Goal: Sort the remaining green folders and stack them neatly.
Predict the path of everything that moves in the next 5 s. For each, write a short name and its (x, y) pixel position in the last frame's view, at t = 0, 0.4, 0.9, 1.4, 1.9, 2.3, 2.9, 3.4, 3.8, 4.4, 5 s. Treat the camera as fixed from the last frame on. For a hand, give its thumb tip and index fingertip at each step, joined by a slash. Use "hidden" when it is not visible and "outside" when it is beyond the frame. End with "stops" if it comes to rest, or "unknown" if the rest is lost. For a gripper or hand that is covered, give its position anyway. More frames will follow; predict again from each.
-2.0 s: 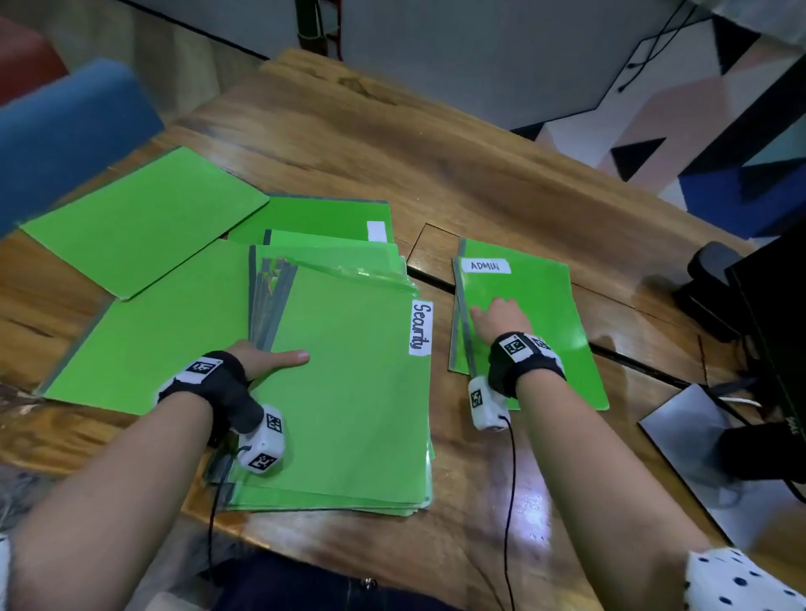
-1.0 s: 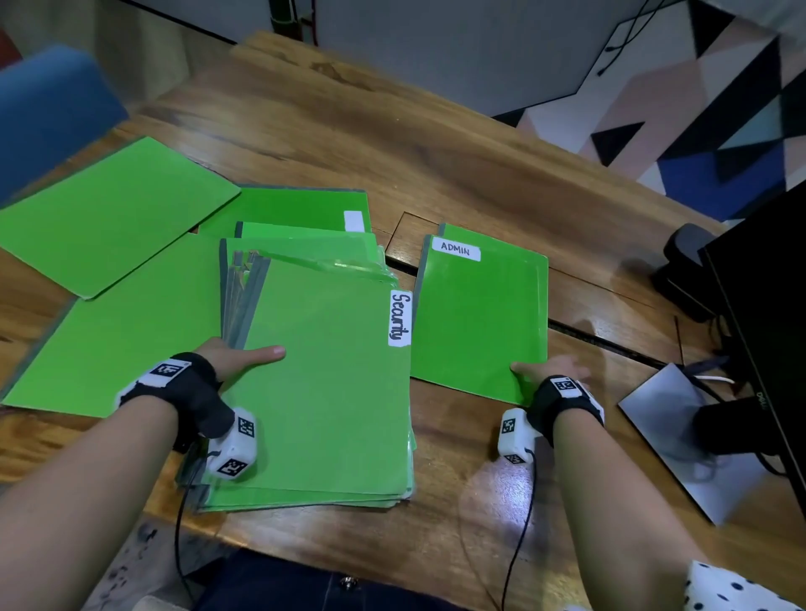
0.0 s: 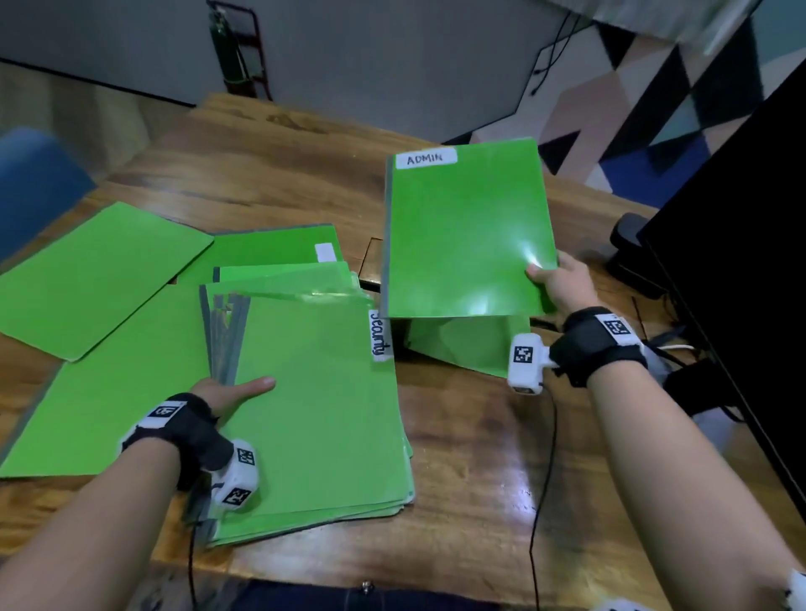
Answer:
thick stack of green folders: (312, 403) (311, 404) (309, 402) (310, 400) (310, 398) (310, 400) (263, 415) (244, 411) (333, 386) (387, 407) (406, 404)
green folder labeled ADMIN: (469, 231) (448, 343) (467, 316) (457, 328) (454, 329) (451, 328) (372, 372) (339, 390) (342, 395) (387, 414) (410, 408)
green folder with grey spine: (469, 343) (469, 343) (469, 343) (423, 385) (408, 378) (393, 367) (376, 467) (331, 497) (341, 514) hidden hidden
plain light green folder: (111, 388) (111, 388) (111, 388) (111, 388) (111, 388) (111, 388) (111, 388) (111, 388) (111, 388) (120, 377) (203, 392)
left hand: (276, 387)/(220, 393) (274, 387)/(221, 393) (274, 385)/(219, 393) (271, 384)/(216, 391) (273, 384)/(215, 390) (273, 385)/(216, 391) (271, 364)/(233, 393) (274, 355)/(233, 391) (309, 371)/(258, 359) (268, 367)/(222, 349) (240, 404)/(231, 373)
right hand: (526, 276)/(528, 259) (500, 366)/(513, 368) (515, 362)/(515, 366) (453, 373)/(516, 386) (447, 387)/(475, 401) (443, 374)/(471, 387) (429, 411)/(433, 401) (386, 392)/(415, 366) (394, 369)/(415, 375) (430, 386)/(456, 402) (441, 379)/(480, 396)

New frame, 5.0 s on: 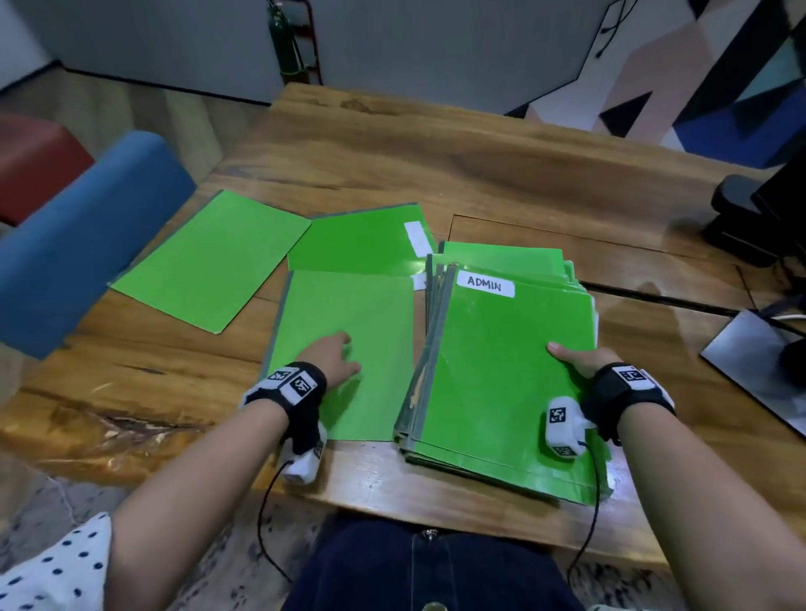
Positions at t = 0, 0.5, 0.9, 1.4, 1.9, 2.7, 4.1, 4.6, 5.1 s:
thick stack of green folders: (506, 372) (506, 378) (506, 378) (511, 379) (514, 381) (512, 379) (510, 380) (515, 389) (495, 378)
green folder labeled ADMIN: (510, 375) (509, 380) (512, 378) (515, 382) (518, 383) (514, 380) (513, 382) (517, 392) hidden
plain light green folder: (343, 353) (341, 335) (343, 308) (340, 341) (340, 341) (340, 341) (340, 401) (363, 333) (424, 457)
plain light green folder: (214, 259) (214, 259) (214, 259) (212, 256) (215, 254) (309, 273) (363, 329) (416, 225) (470, 374)
left hand: (362, 367)/(348, 340) (294, 350)/(264, 342) (298, 310)/(277, 291) (271, 328)/(243, 324) (237, 303)/(236, 309) (275, 300)/(244, 293) (313, 346)/(282, 352) (353, 222)/(334, 200) (405, 373)/(383, 344)
right hand: (545, 347)/(581, 365) (541, 361)/(574, 380) (543, 361)/(576, 384) (544, 362)/(579, 385) (545, 361)/(578, 385) (546, 364)/(575, 388) (543, 362)/(577, 388) (542, 361)/(579, 387) (548, 337)/(572, 373)

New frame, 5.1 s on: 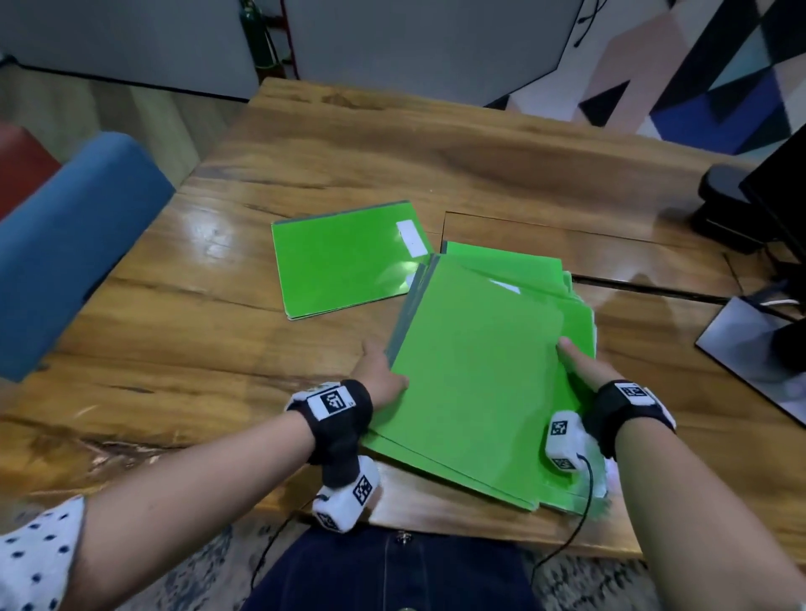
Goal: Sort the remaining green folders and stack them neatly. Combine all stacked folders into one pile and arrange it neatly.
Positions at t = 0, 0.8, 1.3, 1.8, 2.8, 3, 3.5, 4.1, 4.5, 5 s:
thick stack of green folders: (497, 378) (513, 376) (513, 373) (513, 374) (511, 372) (515, 367) (533, 219) (599, 212) (586, 213) (591, 218)
plain light green folder: (472, 375) (518, 381) (519, 375) (519, 377) hidden hidden hidden hidden hidden hidden
green folder labeled HR: (350, 258) (351, 259) (343, 322) (357, 346) (536, 388) (547, 377) (580, 275) (615, 277) (594, 276) (605, 271)
left hand: (409, 379)/(384, 350) (310, 330)/(302, 318) (354, 411)/(349, 423) (326, 344)/(288, 343) (468, 378)/(427, 353) (476, 355)/(415, 340) (506, 244)/(434, 226) (557, 140)/(506, 144) (488, 162)/(500, 148) (508, 138)/(513, 140)
right hand: (551, 335)/(574, 369) (545, 355)/(574, 378) (536, 351)/(571, 376) (539, 350)/(578, 376) (555, 331)/(573, 361) (551, 333)/(568, 366) (594, 246)/(619, 253) (708, 205)/(686, 204) (704, 199)/(682, 183) (692, 180)/(688, 183)

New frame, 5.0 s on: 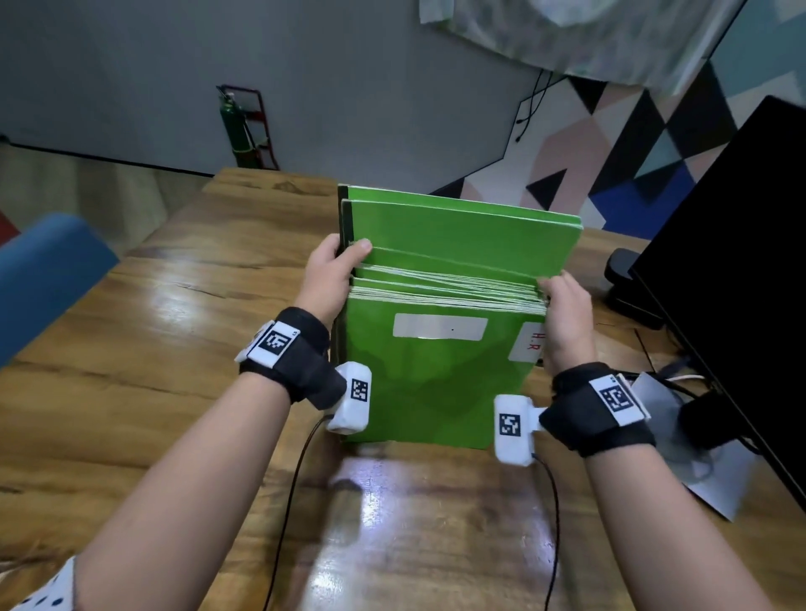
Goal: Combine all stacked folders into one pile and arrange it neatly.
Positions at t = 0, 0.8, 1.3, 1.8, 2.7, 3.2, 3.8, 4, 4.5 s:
left hand: (369, 245)/(372, 248) (360, 260)/(376, 243) (356, 276)/(377, 232) (357, 258)/(365, 224) (354, 279)/(361, 263) (356, 260)/(345, 269) (367, 300)/(348, 258) (367, 295)/(333, 278) (368, 407)/(351, 356)
right hand: (538, 282)/(533, 285) (511, 216)/(517, 195) (384, 236)/(394, 187) (576, 265)/(539, 274) (543, 293)/(538, 294) (540, 296)/(524, 302) (556, 294)/(531, 287) (563, 326)/(543, 313) (460, 406)/(489, 390)

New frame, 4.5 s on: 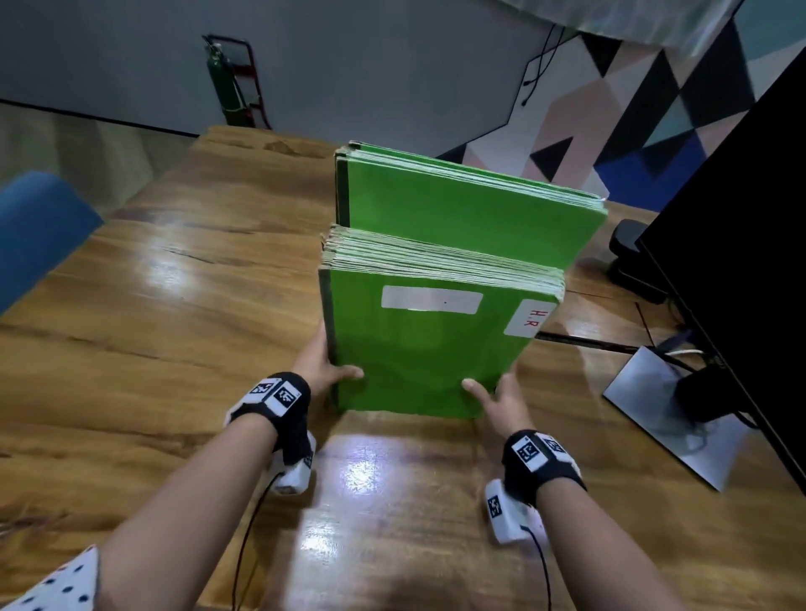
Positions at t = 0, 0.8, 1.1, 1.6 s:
thick stack of green folders: (443, 285) (490, 376) (508, 365) (510, 362)
green folder labeled HR: (426, 343) (492, 377) (511, 365) (514, 362)
left hand: (363, 377)/(346, 324) (451, 387)/(415, 383) (470, 373)/(431, 360) (480, 361)/(433, 359)
right hand: (458, 377)/(487, 361) (539, 411)/(550, 416) (552, 398)/(562, 401) (574, 372)/(592, 386)

